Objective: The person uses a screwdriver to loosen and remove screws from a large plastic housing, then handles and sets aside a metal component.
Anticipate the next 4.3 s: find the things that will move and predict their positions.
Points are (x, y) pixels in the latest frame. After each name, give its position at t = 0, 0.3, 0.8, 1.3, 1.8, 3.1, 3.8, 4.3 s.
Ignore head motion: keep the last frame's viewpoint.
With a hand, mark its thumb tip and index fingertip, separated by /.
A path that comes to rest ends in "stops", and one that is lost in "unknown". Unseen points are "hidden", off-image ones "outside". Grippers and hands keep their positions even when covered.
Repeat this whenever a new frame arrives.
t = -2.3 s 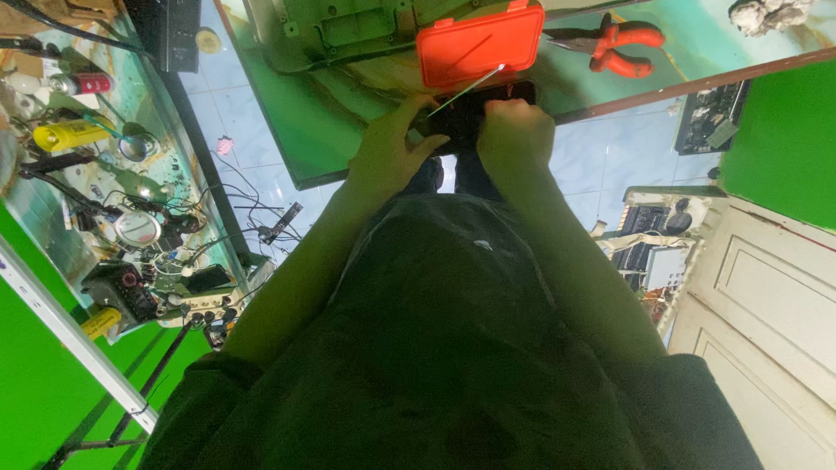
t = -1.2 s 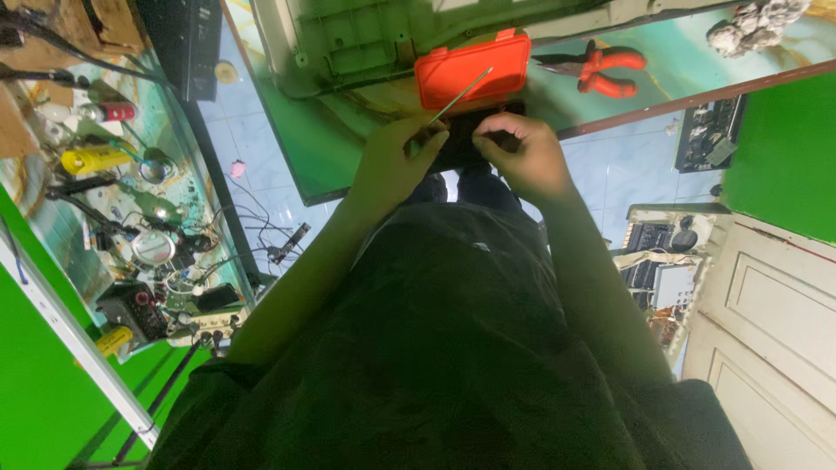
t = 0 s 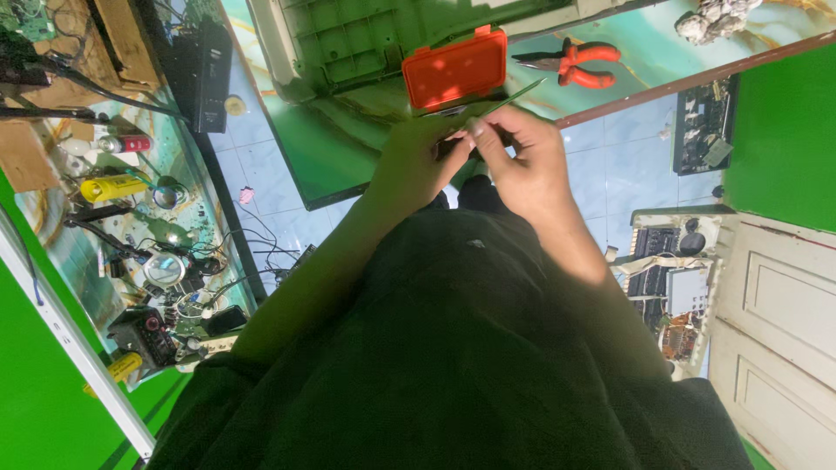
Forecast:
long screwdriver with orange handle: (464, 127) (483, 128) (509, 113) (564, 86) (559, 106) (599, 167) outside outside
left hand: (474, 139)/(475, 122) (479, 146)/(468, 135) (481, 144)/(465, 146) (445, 134)/(433, 126) (438, 130)/(444, 122) (454, 114)/(455, 96) outside outside
right hand: (476, 128)/(472, 128) (522, 96)/(565, 60) (485, 136)/(480, 128) (535, 94)/(547, 91) (534, 110)/(542, 103) (597, 172)/(597, 158) outside outside

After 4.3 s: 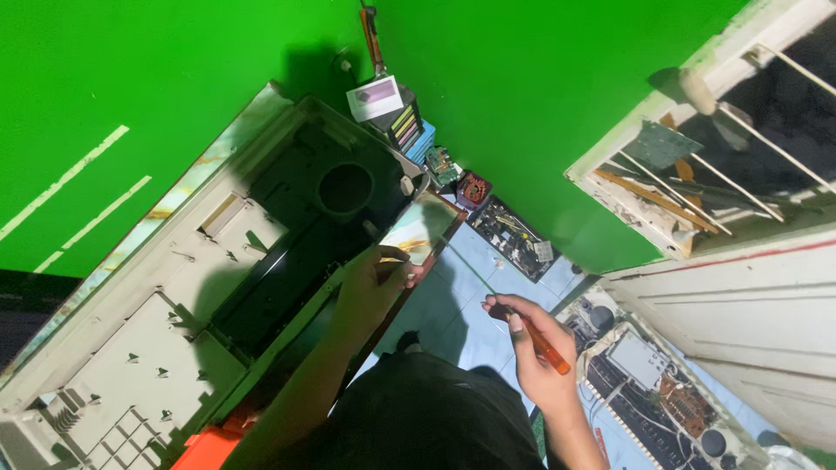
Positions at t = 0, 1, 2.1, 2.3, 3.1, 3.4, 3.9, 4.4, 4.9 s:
long screwdriver with orange handle: (499, 300) (509, 81) (489, 90) (473, 101) (474, 113) (478, 114) stops
left hand: (410, 270)/(409, 262) (438, 180)/(429, 169) (438, 157)/(432, 148) (443, 172)/(435, 163) (441, 167)/(436, 158) (444, 173)/(438, 166) (444, 169)/(437, 163) stops
right hand: (512, 317)/(501, 301) (524, 83)/(513, 81) (501, 87)/(493, 84) (488, 103)/(479, 100) (484, 115)/(477, 111) (488, 114)/(481, 111) (487, 112)/(479, 109) (496, 117)/(488, 114) (494, 122)/(486, 120)

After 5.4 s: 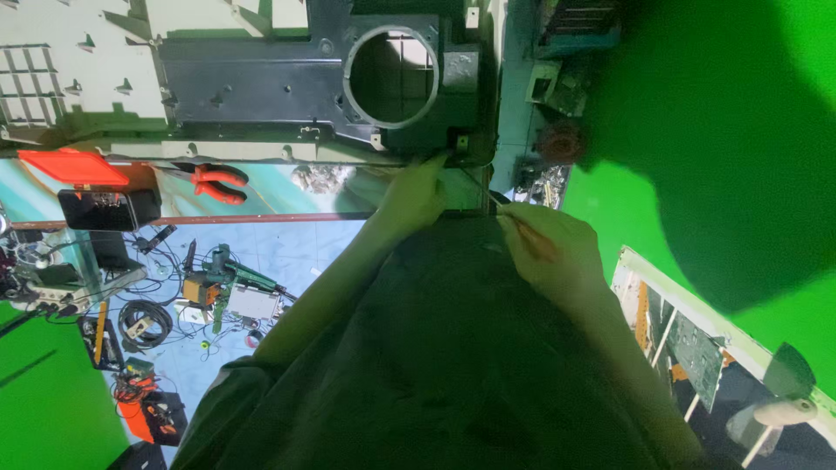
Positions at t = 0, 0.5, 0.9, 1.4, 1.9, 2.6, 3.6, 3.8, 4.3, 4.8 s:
long screwdriver with orange handle: (500, 208) (490, 202) (490, 197) (490, 199) (491, 190) (491, 189) (500, 185) (497, 184) (483, 164) (465, 157)
left hand: (438, 185)/(446, 151) (439, 181)/(454, 149) (443, 176)/(438, 174) (429, 178)/(436, 155) (437, 166)/(440, 158) (436, 168)/(438, 168) (400, 164)/(408, 149) (408, 159)/(428, 145) (461, 170)/(476, 166) (454, 160)/(465, 163)
right hand: (503, 222)/(506, 217) (489, 218)/(491, 204) (491, 214)/(493, 201) (485, 215)/(488, 202) (492, 207)/(496, 193) (488, 208)/(490, 192) (489, 191)/(499, 178) (485, 194)/(488, 184) (475, 176)/(475, 164) (457, 174)/(452, 139)

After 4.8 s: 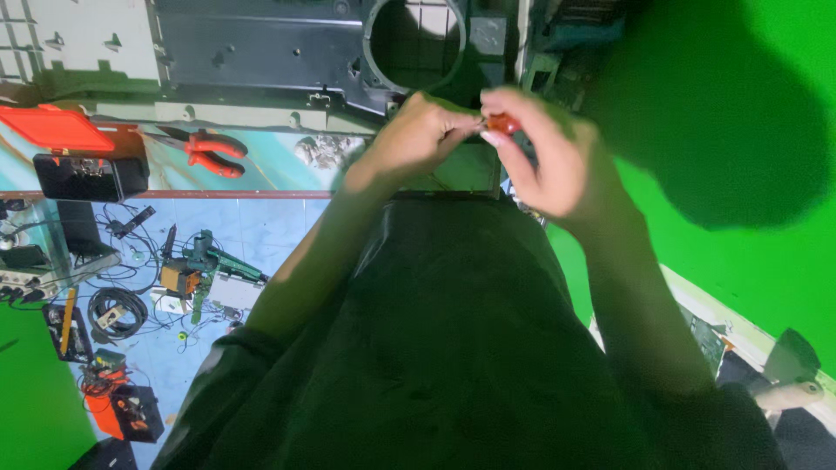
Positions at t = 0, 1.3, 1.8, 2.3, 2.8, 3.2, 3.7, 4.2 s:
left hand: (475, 131)/(486, 135) (469, 131)/(458, 144) (478, 132)/(495, 129) (466, 135)/(480, 134) (476, 135)/(489, 133) (476, 137)/(483, 136) (475, 139)/(479, 136) (466, 131)/(470, 144)
right hand: (490, 134)/(489, 95) (496, 143)/(491, 119) (496, 140)/(508, 130) (478, 132)/(495, 126) (491, 135)/(502, 124) (487, 144)/(499, 129) (494, 142)/(502, 134) (485, 145)/(504, 115)

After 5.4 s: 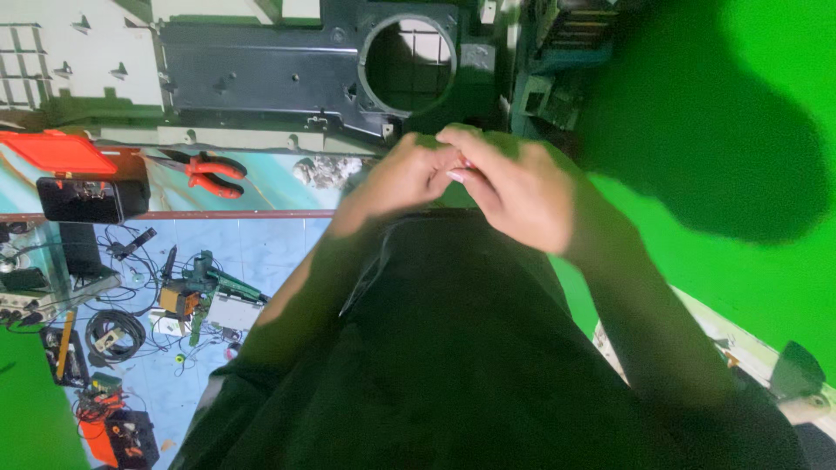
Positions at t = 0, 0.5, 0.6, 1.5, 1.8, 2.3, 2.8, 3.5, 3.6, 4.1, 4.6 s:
long screwdriver with orange handle: (466, 163) (470, 149) (475, 153) (473, 169) (456, 170) (447, 174) (463, 153) (459, 158) stops
left hand: (459, 171)/(467, 167) (472, 160)/(482, 130) (472, 168)/(485, 141) (474, 178)/(483, 162) (463, 183)/(471, 151) (456, 182)/(472, 178) (459, 167)/(471, 169) (460, 168)/(455, 173) (453, 170)/(462, 169) stops
right hand: (463, 179)/(447, 143) (468, 159)/(469, 139) (472, 165)/(478, 138) (469, 180)/(477, 165) (450, 179)/(464, 163) (455, 187)/(449, 155) (460, 164)/(475, 158) (474, 166)/(466, 138) (474, 178)/(470, 160) (453, 170)/(460, 145) (451, 172)/(459, 149)

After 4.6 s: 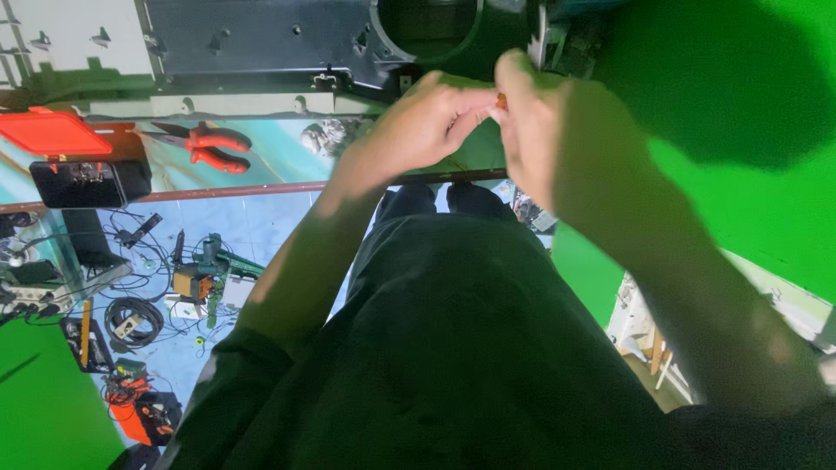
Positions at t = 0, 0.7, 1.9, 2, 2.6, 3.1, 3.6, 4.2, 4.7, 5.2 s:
long screwdriver with orange handle: (500, 102) hidden (505, 107) (532, 102) (533, 130) (486, 154) (360, 162) (221, 224) (68, 289) (32, 299)
left hand: (487, 116)/(499, 115) (480, 126)/(475, 129) (486, 123)/(497, 110) (484, 117)/(496, 98) (382, 119)/(361, 61) (423, 153)/(461, 122) (361, 165)/(404, 161) (224, 241)/(240, 221) (69, 299)/(111, 302) (39, 293)/(54, 282)
right hand: (499, 110)/(508, 82) (507, 110)/(498, 93) (484, 104)/(516, 86) (518, 109)/(545, 102) (606, 125)/(612, 121) (542, 147)/(542, 151) (495, 159)/(489, 161) (299, 174)/(301, 170) (100, 247)/(123, 253) (23, 228)/(28, 221)

